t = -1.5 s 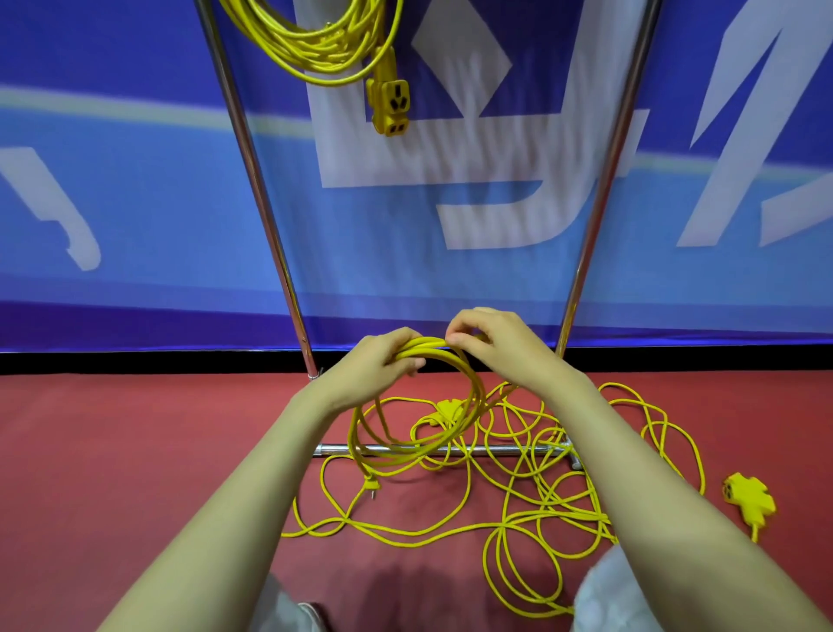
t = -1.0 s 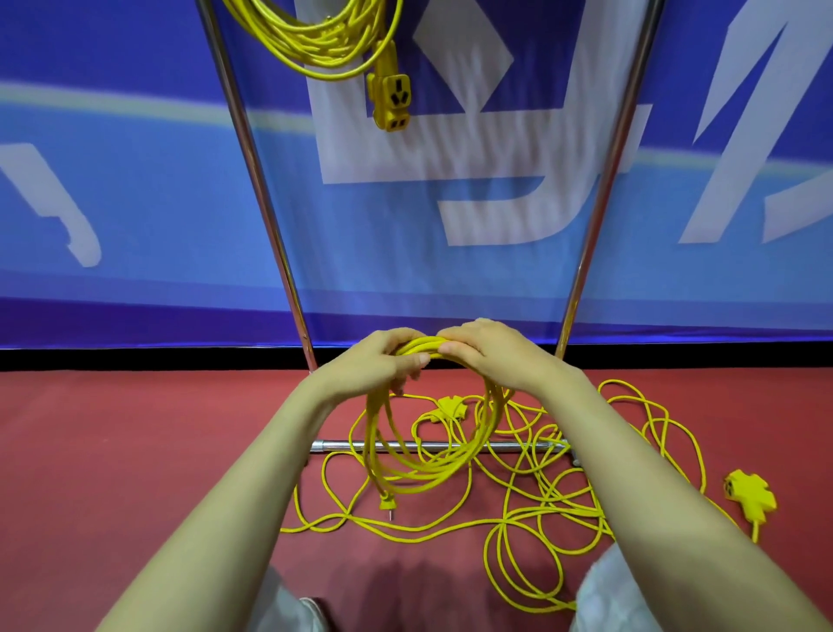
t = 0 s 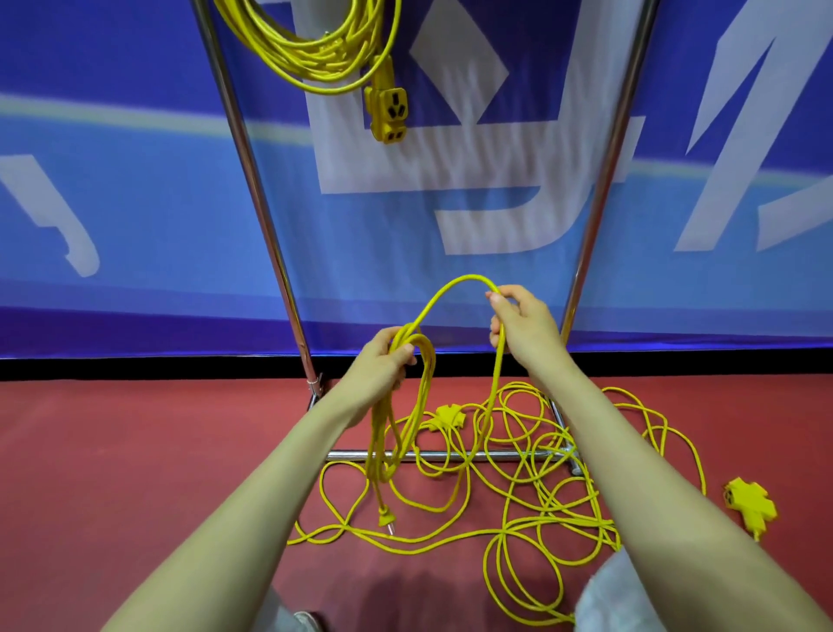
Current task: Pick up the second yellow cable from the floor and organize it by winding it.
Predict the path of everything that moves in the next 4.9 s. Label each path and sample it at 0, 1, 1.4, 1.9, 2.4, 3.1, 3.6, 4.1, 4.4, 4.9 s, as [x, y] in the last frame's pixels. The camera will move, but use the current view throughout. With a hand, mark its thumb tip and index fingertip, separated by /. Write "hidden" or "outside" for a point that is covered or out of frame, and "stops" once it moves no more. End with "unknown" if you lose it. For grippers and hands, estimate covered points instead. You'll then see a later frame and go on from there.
yellow extension cable: [401, 404] [414, 407] [405, 408] [442, 419] [397, 396] [394, 420] [384, 404] [400, 400] [388, 412] [401, 385]
left hand: [407, 347]/[417, 336] [411, 348]/[422, 346] [414, 355]/[419, 350] [442, 369]/[449, 352] [390, 327]/[392, 318] [403, 357]/[403, 355] [400, 336]/[407, 339] [394, 331]/[396, 338] [432, 371]/[423, 360] [384, 323]/[391, 318]
right hand: [493, 293]/[486, 298] [448, 343]/[459, 333] [476, 311]/[472, 312] [490, 300]/[492, 297] [427, 363]/[421, 364] [468, 329]/[472, 333] [432, 355]/[432, 357] [450, 360]/[457, 356] [441, 355]/[436, 351] [458, 360]/[463, 360]

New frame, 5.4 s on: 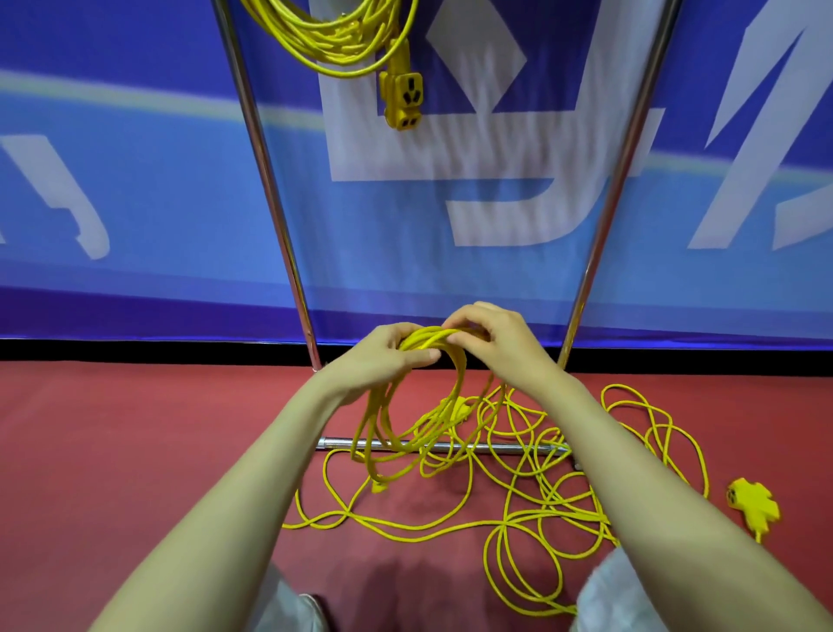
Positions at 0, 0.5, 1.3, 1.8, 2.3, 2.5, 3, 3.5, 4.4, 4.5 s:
yellow extension cable: [410, 404] [408, 376] [422, 400] [428, 401] [435, 387] [423, 360] [399, 402] [432, 396] [409, 403] [411, 403]
left hand: [439, 352]/[440, 345] [404, 328]/[408, 316] [435, 345]/[443, 338] [421, 354]/[431, 354] [412, 310]/[424, 297] [385, 285]/[394, 266] [439, 357]/[443, 364] [434, 321]/[440, 324] [425, 372]/[423, 346] [431, 367]/[424, 340]
right hand: [448, 335]/[443, 331] [460, 339]/[468, 340] [448, 356]/[447, 317] [461, 341]/[459, 335] [473, 340]/[475, 293] [465, 350]/[476, 331] [493, 293]/[489, 312] [464, 301]/[450, 310] [463, 317]/[444, 305] [467, 316]/[448, 305]

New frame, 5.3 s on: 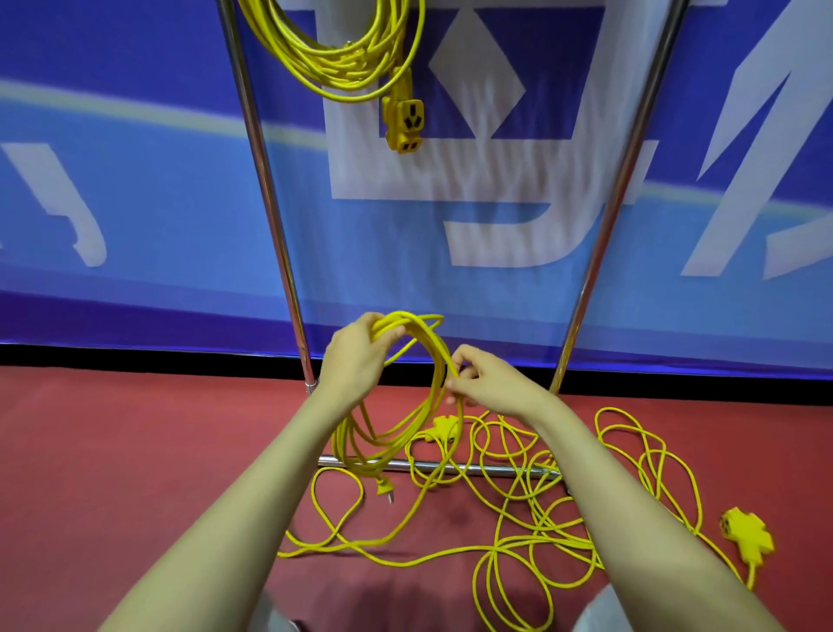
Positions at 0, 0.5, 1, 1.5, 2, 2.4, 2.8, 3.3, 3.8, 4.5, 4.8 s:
yellow extension cable: [393, 397] [392, 417] [421, 421] [390, 397] [403, 416] [406, 427] [410, 428] [412, 424] [413, 427] [396, 407] [401, 438]
left hand: [400, 323]/[391, 326] [420, 376]/[374, 311] [446, 377]/[439, 355] [394, 325]/[382, 331] [430, 374]/[423, 351] [434, 361]/[420, 363] [436, 370]/[428, 362] [429, 375]/[402, 368] [423, 368]/[417, 374] [395, 345]/[394, 326] [442, 385]/[454, 381]
right hand: [445, 382]/[453, 380] [473, 324]/[470, 328] [442, 354]/[431, 346] [451, 383]/[457, 385] [441, 354]/[435, 353] [443, 382]/[455, 367] [446, 379]/[462, 387] [450, 374]/[464, 381] [468, 385]/[475, 360] [516, 343]/[512, 349] [518, 299]/[504, 309]

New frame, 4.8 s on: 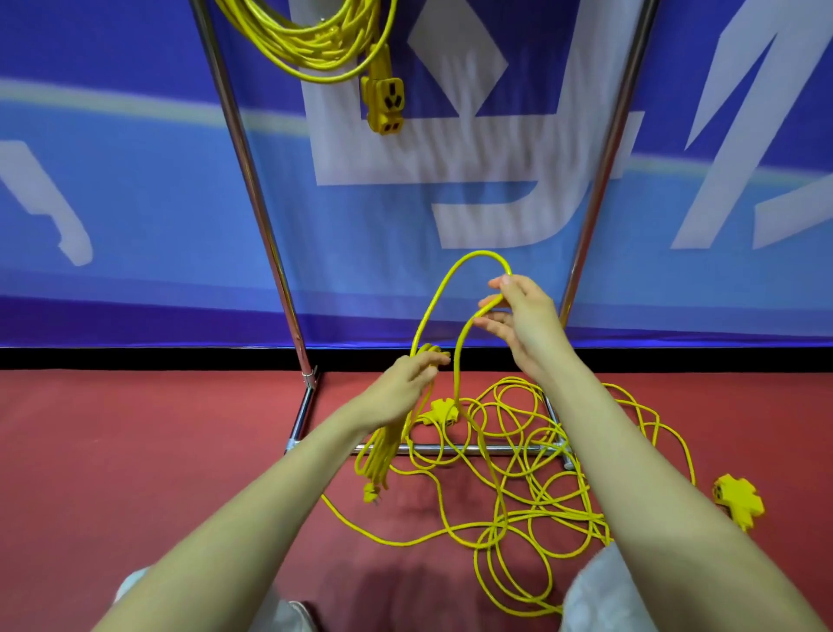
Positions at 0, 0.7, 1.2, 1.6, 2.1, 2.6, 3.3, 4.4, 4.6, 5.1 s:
yellow extension cable: [394, 420] [401, 402] [394, 431] [426, 417] [400, 396] [385, 395] [416, 406] [407, 399] [415, 401] [422, 406]
left hand: [433, 366]/[446, 362] [404, 321]/[419, 322] [426, 395]/[421, 374] [437, 376]/[441, 361] [400, 333]/[395, 332] [381, 334]/[386, 331] [418, 351]/[418, 345] [413, 350]/[411, 343] [421, 348]/[423, 339] [417, 357]/[401, 338]
right hand: [505, 278]/[492, 288] [430, 391]/[433, 385] [463, 328]/[450, 322] [466, 330]/[451, 325] [454, 377]/[456, 371] [462, 308]/[469, 317] [432, 335]/[447, 327] [420, 379]/[430, 340] [434, 352]/[440, 352] [441, 357]/[452, 361]

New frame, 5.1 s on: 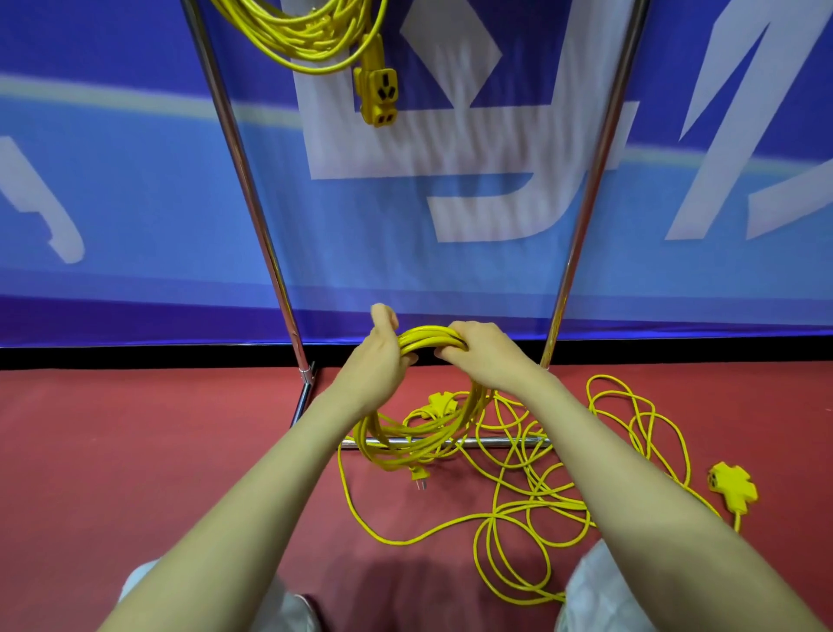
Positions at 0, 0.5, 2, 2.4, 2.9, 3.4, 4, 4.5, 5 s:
yellow extension cable: [420, 399] [419, 402] [425, 405] [419, 383] [399, 414] [427, 406] [408, 382] [384, 390] [426, 421]
left hand: [414, 350]/[398, 331] [440, 370]/[432, 342] [439, 359]/[430, 339] [417, 321]/[412, 315] [412, 379]/[416, 354] [433, 363]/[422, 322] [401, 323]/[405, 311] [386, 337]/[371, 269] [440, 366]/[435, 320]
right hand: [438, 349]/[449, 354] [441, 347]/[446, 345] [484, 270]/[468, 285] [425, 381]/[424, 384] [475, 310]/[460, 300] [457, 321]/[453, 323] [444, 354]/[463, 353] [464, 312]/[454, 314] [449, 336]/[437, 318]

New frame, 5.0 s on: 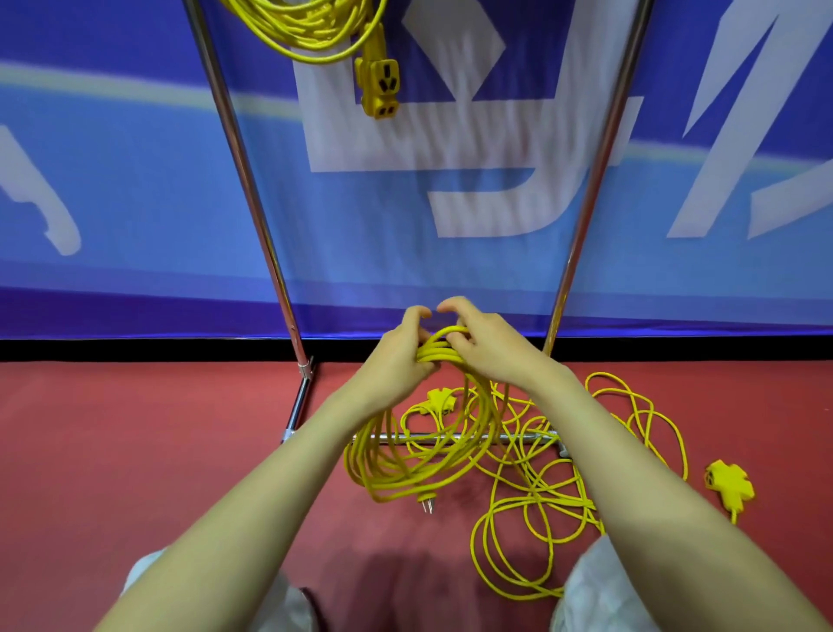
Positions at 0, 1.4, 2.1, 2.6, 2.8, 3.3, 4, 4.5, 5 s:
yellow extension cable: [424, 417] [410, 390] [426, 399] [428, 385] [427, 390] [391, 363] [429, 407] [427, 390] [394, 392]
left hand: [440, 362]/[435, 316] [424, 333]/[409, 304] [429, 365]/[414, 334] [430, 351]/[428, 302] [423, 333]/[436, 308] [368, 302]/[392, 295] [464, 373]/[463, 371] [427, 316]/[438, 318] [407, 355]/[390, 311]
right hand: [449, 331]/[437, 314] [429, 356]/[446, 341] [447, 352]/[458, 348] [461, 335]/[477, 335] [455, 343]/[469, 331] [469, 342]/[493, 348] [500, 264]/[484, 268] [441, 379]/[450, 386] [481, 302]/[471, 290]

